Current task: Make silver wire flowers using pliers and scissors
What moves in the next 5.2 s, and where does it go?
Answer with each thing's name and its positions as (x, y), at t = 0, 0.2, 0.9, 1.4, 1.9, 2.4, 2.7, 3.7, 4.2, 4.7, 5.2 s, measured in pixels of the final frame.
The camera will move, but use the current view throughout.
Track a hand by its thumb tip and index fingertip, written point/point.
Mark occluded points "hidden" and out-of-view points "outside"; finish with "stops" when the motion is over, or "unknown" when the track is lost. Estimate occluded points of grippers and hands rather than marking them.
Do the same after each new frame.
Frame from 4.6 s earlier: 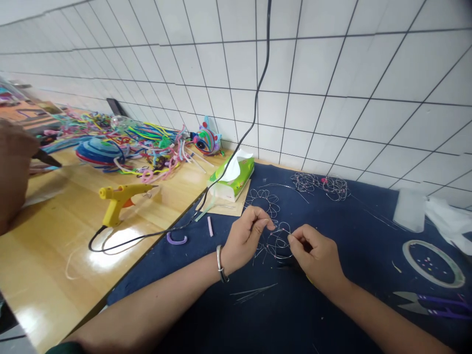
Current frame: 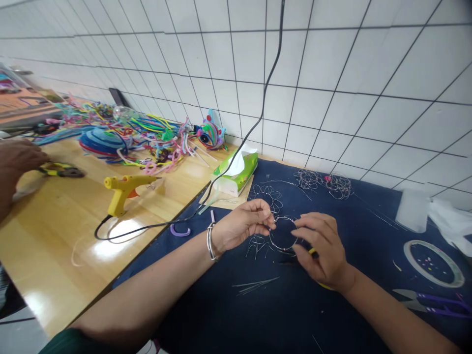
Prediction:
silver wire flower with ring center: (282, 234) (282, 234) (279, 237) (279, 240) (279, 243) (279, 243) (279, 243) (284, 240) (283, 243) (278, 244) (282, 247)
left hand: (271, 214)/(271, 216) (269, 212)/(269, 214) (270, 212)/(268, 214) (271, 213)/(269, 215) (273, 216)/(271, 218) (273, 216)/(271, 218) (274, 216)/(272, 217) (275, 224)/(276, 227) (276, 225)/(276, 229) (273, 220)/(272, 223) (278, 227)/(275, 228)
right hand: (296, 247)/(293, 236) (304, 229)/(298, 219) (298, 238)/(291, 224) (295, 233)/(301, 237) (294, 238)/(294, 234) (291, 239)/(291, 236) (293, 237)/(292, 241) (295, 235)/(294, 237) (293, 237)/(295, 242) (291, 238)/(294, 244) (295, 236)/(297, 243)

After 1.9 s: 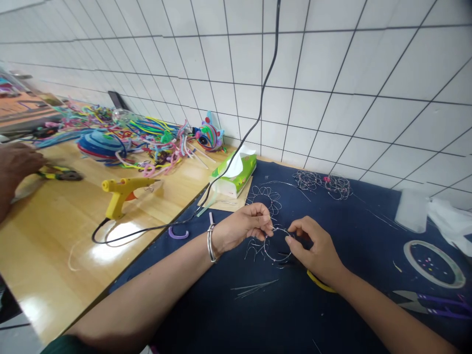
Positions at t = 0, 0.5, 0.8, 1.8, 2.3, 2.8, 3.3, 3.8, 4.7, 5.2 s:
silver wire flower with ring center: (277, 245) (277, 245) (277, 246) (282, 242) (282, 245) (276, 246) (280, 249) (281, 250) (284, 257) (282, 258)
left hand: (271, 218)/(269, 220) (271, 218)/(269, 220) (271, 217)/(270, 219) (273, 226)/(274, 229) (274, 227)/(274, 231) (271, 222)/(270, 225) (275, 229)/(273, 230) (273, 223)/(269, 225) (272, 227)/(270, 228) (273, 230)/(272, 232)
right hand: (292, 240)/(292, 236) (289, 241)/(289, 238) (291, 239)/(290, 243) (293, 237)/(292, 239) (291, 238)/(293, 244) (289, 240)/(292, 246) (293, 238)/(295, 245) (294, 238)/(296, 246) (295, 239)/(299, 248) (295, 240)/(300, 250)

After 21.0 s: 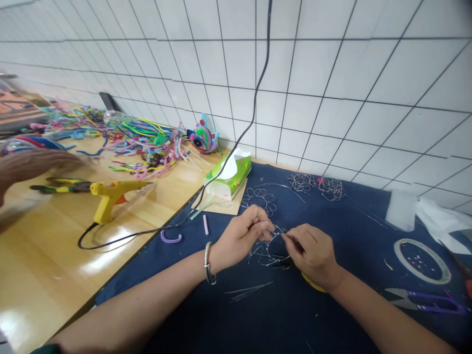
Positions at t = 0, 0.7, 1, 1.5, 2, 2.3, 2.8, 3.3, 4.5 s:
silver wire flower with ring center: (271, 247) (270, 247) (271, 247) (273, 251) (272, 252) (271, 251) (272, 250) (272, 252) (274, 257)
left hand: (267, 223)/(270, 226) (268, 226)/(269, 229) (268, 228)/(271, 230) (272, 230)/(273, 233) (272, 229)/(274, 233) (270, 227)/(273, 232) (270, 226)/(272, 231) (270, 226)/(272, 231) (271, 233)/(272, 237)
right hand: (289, 240)/(288, 238) (289, 242)/(279, 232) (287, 242)/(278, 233) (287, 242)/(277, 236) (287, 243)/(283, 236) (286, 244)/(288, 239) (290, 244)/(287, 241) (291, 248)/(286, 245) (288, 248)/(284, 239)

